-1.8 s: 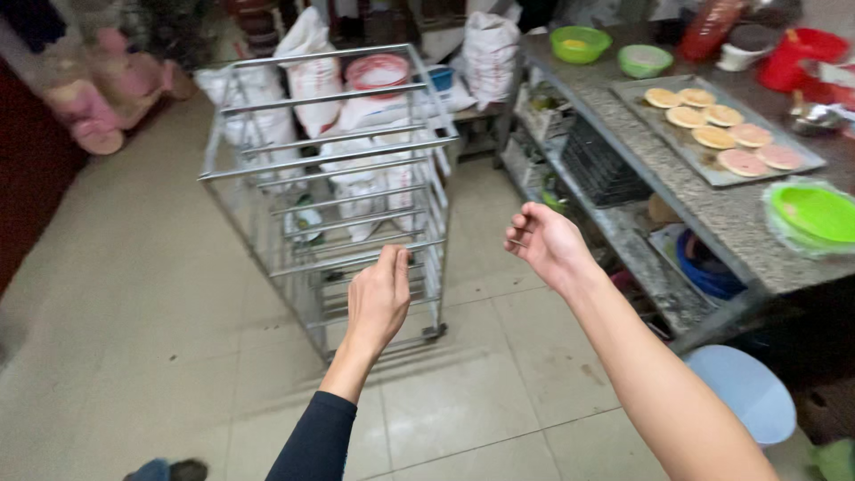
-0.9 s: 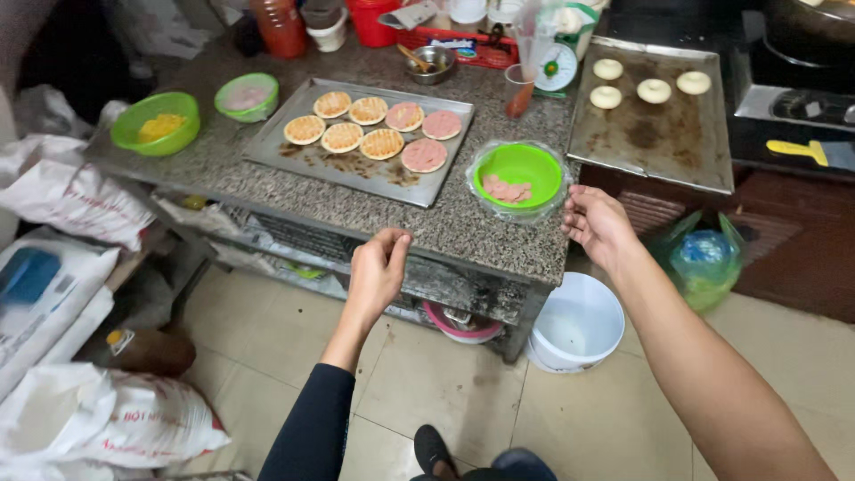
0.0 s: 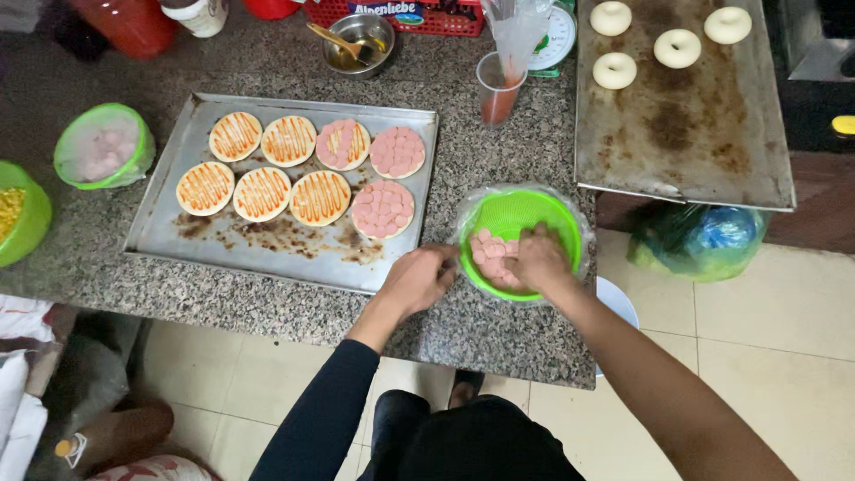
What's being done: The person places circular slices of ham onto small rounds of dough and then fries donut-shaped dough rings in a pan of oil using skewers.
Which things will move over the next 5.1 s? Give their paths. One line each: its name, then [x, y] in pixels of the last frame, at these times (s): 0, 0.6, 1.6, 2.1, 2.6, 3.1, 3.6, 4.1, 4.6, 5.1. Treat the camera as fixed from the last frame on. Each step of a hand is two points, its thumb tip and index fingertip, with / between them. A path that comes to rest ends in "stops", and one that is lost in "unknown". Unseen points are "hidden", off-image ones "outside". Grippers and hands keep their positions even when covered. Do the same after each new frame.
handful of pink ham slices: [508, 261] [521, 256] [380, 197] [338, 192] [340, 182] [354, 163] [343, 168] [341, 154] [336, 155] [333, 162]
left hand: [451, 273]/[456, 252] [448, 247]/[454, 236] [369, 213]/[361, 193] [312, 174]/[314, 181] [297, 155]/[298, 157] [313, 139]/[314, 137] [312, 136]/[307, 139] [312, 129]/[310, 120] [310, 133]/[314, 137] [298, 132]/[301, 127]
right hand: [507, 265]/[527, 240] [520, 242]/[519, 244] [390, 194]/[386, 185] [341, 181]/[336, 180] [342, 172]/[337, 172] [351, 158]/[349, 162] [348, 153]/[343, 160] [354, 128]/[330, 140] [342, 136]/[330, 141] [334, 144]/[329, 153]

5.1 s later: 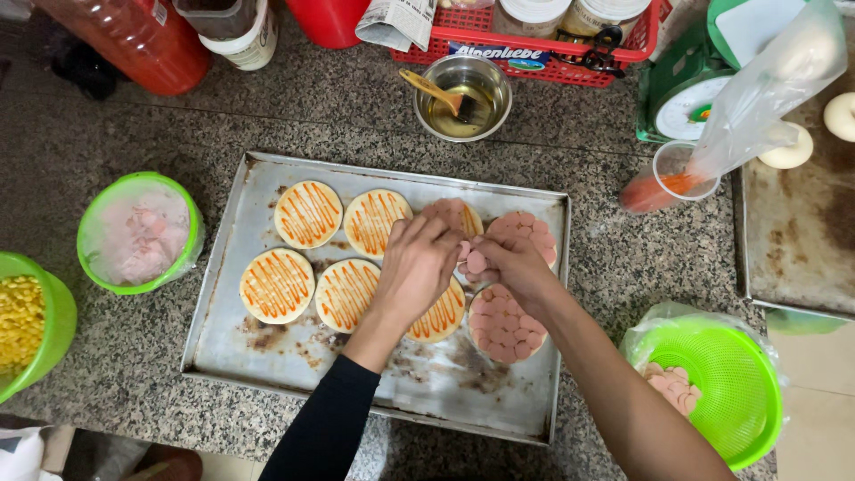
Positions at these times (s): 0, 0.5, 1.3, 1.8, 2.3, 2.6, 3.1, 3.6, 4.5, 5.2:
handful of pink ham slices: [473, 259] [488, 247] [490, 254] [468, 266] [477, 259] stops
left hand: [454, 249]/[456, 240] [422, 227]/[415, 232] [435, 230]/[426, 213] [454, 248]/[448, 248] [435, 243]/[427, 246] [433, 239]/[423, 238] [447, 245]/[450, 234] [415, 219]/[407, 234] [433, 221]/[425, 227] [424, 231]/[424, 229]
right hand: [478, 241]/[464, 245] [490, 248]/[485, 244] [491, 248]/[481, 247] [469, 254]/[463, 250] [477, 257]/[468, 248] [480, 253]/[476, 256] [474, 253]/[463, 245] [479, 255]/[470, 247] [482, 250]/[473, 243] [471, 253]/[464, 244]

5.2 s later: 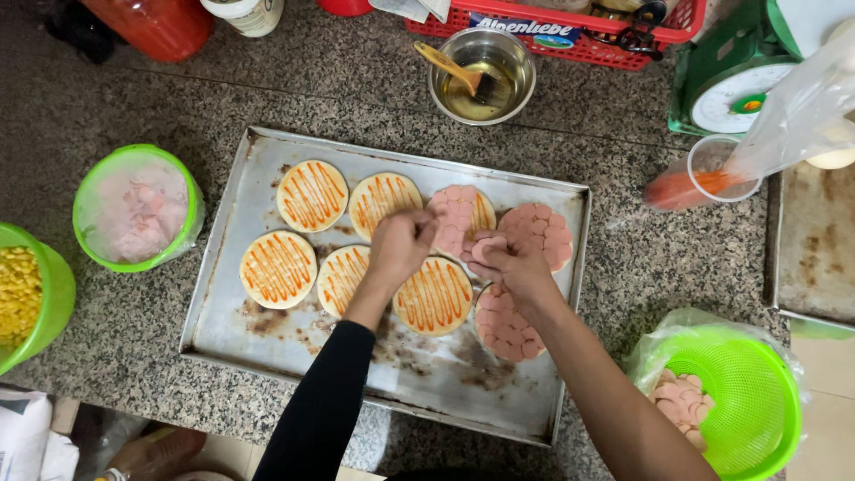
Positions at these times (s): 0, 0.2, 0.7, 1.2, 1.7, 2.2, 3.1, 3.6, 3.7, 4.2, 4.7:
handful of pink ham slices: [485, 249] [485, 249] [490, 247] [493, 251] [501, 253] [487, 254] [517, 246] [525, 247] [524, 247] [505, 248] [512, 250]
left hand: [435, 223]/[435, 220] [435, 223]/[429, 223] [457, 231]/[457, 230] [483, 264]/[480, 241] [488, 264]/[496, 249] [475, 242]/[471, 237] [456, 203]/[451, 201] [469, 201]/[462, 202] [471, 200]/[463, 198] [493, 222]/[490, 217] [455, 211]/[453, 203]
right hand: [484, 246]/[476, 236] [486, 248]/[480, 239] [509, 232]/[485, 233] [505, 241]/[488, 242] [515, 235]/[489, 245] [497, 244]/[481, 237] [522, 233]/[512, 236] [534, 232]/[520, 235] [534, 231]/[520, 235] [515, 240]/[501, 231] [515, 248]/[507, 234]

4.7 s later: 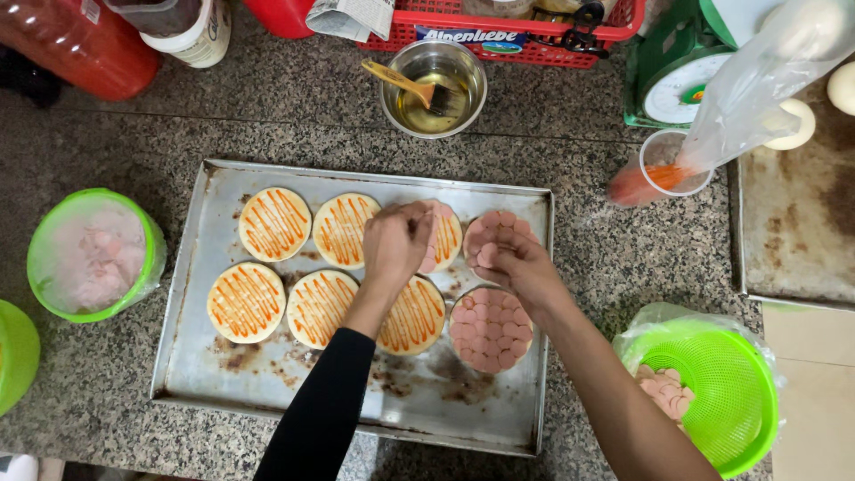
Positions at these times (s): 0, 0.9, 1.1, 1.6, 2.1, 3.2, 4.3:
handful of pink ham slices: [488, 253] [488, 249] [482, 249] [487, 251] [492, 248] [469, 247] hidden
left hand: [427, 218]/[425, 209] [447, 219]/[444, 226] [464, 230]/[463, 227] [444, 234]/[444, 231] [447, 235]/[445, 235] [461, 241]/[462, 249] [443, 234]/[433, 219]

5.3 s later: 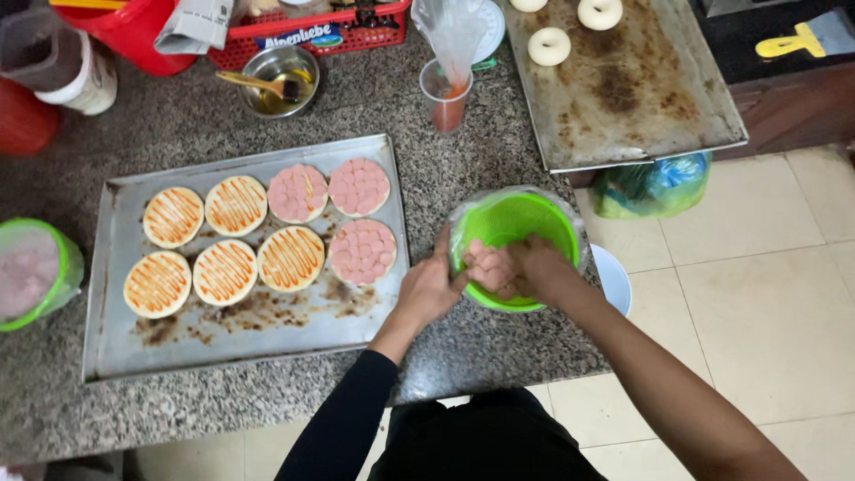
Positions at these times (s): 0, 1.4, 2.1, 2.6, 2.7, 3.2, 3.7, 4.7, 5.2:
handful of pink ham slices: [500, 267] [522, 237] [484, 222] [371, 236] [354, 236] [320, 227] [336, 213] [316, 200] [326, 198]
left hand: [470, 273]/[441, 218] [471, 238]/[457, 226] [462, 220]/[457, 204] [343, 226]/[339, 227] [328, 229]/[319, 232] [261, 209]/[261, 214] [282, 203]/[279, 209] [287, 187]/[288, 191] [280, 177]/[279, 177]
right hand: [517, 285]/[514, 255] [518, 228]/[524, 237] [494, 206]/[476, 213] [369, 217]/[359, 222] [341, 227]/[338, 232] [321, 214]/[320, 213] [329, 206]/[334, 206] [311, 189]/[311, 191] [322, 186]/[322, 189]

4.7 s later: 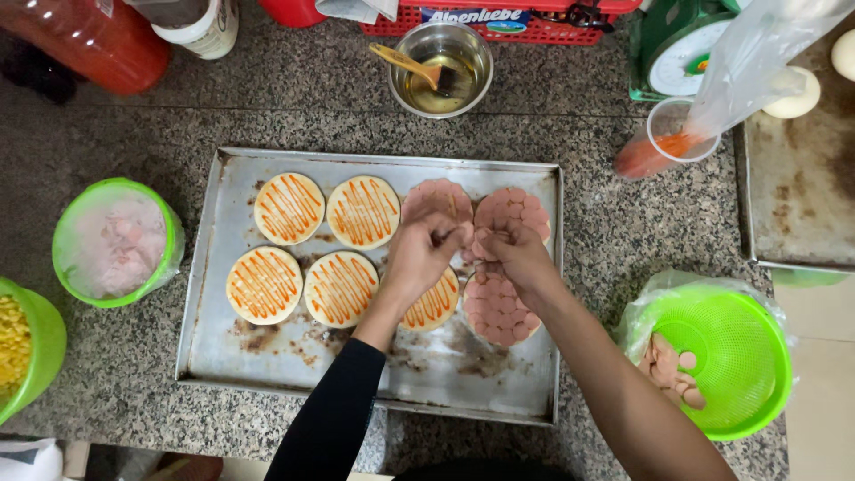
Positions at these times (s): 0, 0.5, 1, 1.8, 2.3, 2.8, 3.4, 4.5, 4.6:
left hand: [463, 234]/[457, 233] [441, 206]/[438, 204] [458, 206]/[455, 211] [467, 236]/[467, 227] [447, 219]/[443, 217] [442, 212]/[432, 195] [448, 226]/[443, 232] [434, 229]/[424, 237] [429, 251]/[418, 260]
right hand: [483, 232]/[476, 229] [494, 228]/[488, 226] [490, 225]/[481, 223] [485, 231]/[477, 232] [494, 227]/[480, 227] [493, 229]/[483, 230] [490, 225]/[481, 229] [491, 241]/[482, 235] [494, 247]/[486, 241]

